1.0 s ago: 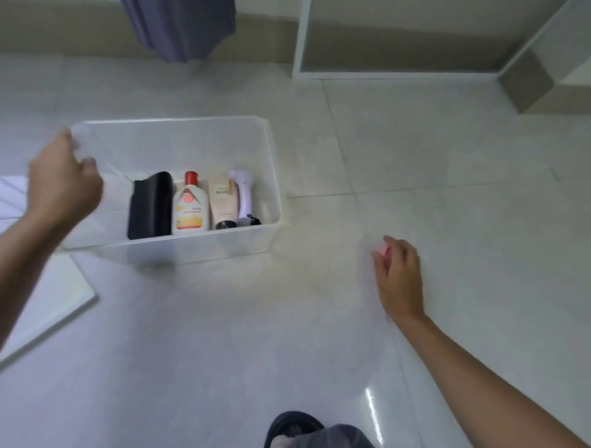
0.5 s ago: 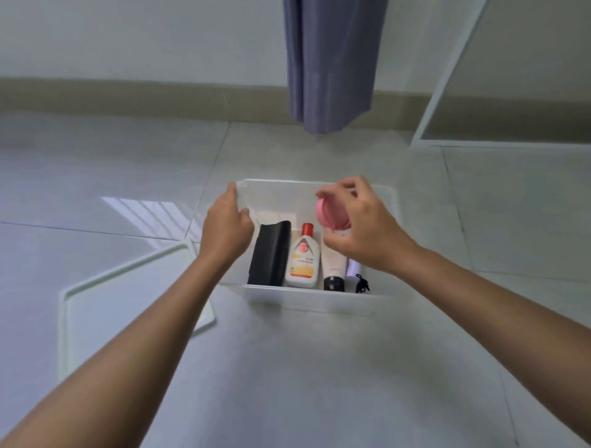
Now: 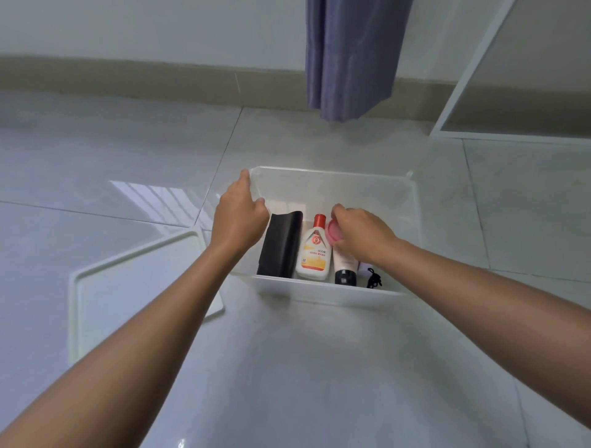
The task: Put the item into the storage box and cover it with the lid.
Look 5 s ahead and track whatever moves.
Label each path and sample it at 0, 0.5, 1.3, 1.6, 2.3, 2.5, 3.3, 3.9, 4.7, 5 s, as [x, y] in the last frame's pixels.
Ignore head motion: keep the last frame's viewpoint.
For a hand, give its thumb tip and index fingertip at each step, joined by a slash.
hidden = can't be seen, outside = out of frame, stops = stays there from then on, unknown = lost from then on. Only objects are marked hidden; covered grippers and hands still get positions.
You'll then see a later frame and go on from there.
white rectangular lid: [139, 296] [139, 296] [152, 293] [156, 291] [293, 163] [342, 205] [333, 224] [344, 223] [413, 159] [417, 133]
clear plastic storage box: [321, 236] [321, 236] [321, 236] [321, 236] [321, 236] [321, 236] [321, 236] [338, 286] [402, 207] [407, 179]
left hand: [256, 198]/[255, 183] [266, 188]/[253, 175] [90, 300]/[51, 300] [87, 305]/[61, 303] [198, 158]/[207, 140] [246, 199]/[261, 168] [231, 242]/[251, 205] [289, 266]/[264, 196] [377, 192]/[347, 128] [385, 163]/[356, 105]
right hand: [333, 232]/[336, 220] [330, 226]/[341, 208] [167, 296]/[196, 242] [163, 295]/[204, 260] [346, 181]/[363, 161] [396, 239]/[429, 221] [377, 266]/[431, 231] [417, 259]/[435, 221] [495, 180]/[502, 155] [498, 150]/[508, 129]

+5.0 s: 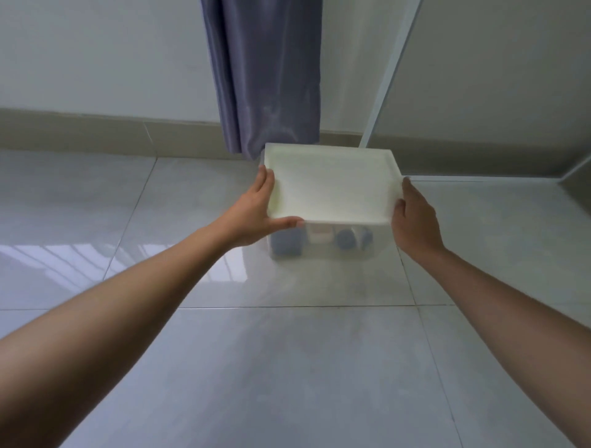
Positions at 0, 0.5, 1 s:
white rectangular lid: [332, 184] [333, 167] [334, 166]
clear plastic storage box: [328, 231] [329, 211] [329, 210]
left hand: [303, 220]/[269, 162] [308, 196]/[276, 148] [307, 196]/[275, 147]
right hand: [402, 198]/[407, 179] [405, 183]/[406, 163] [405, 183]/[406, 163]

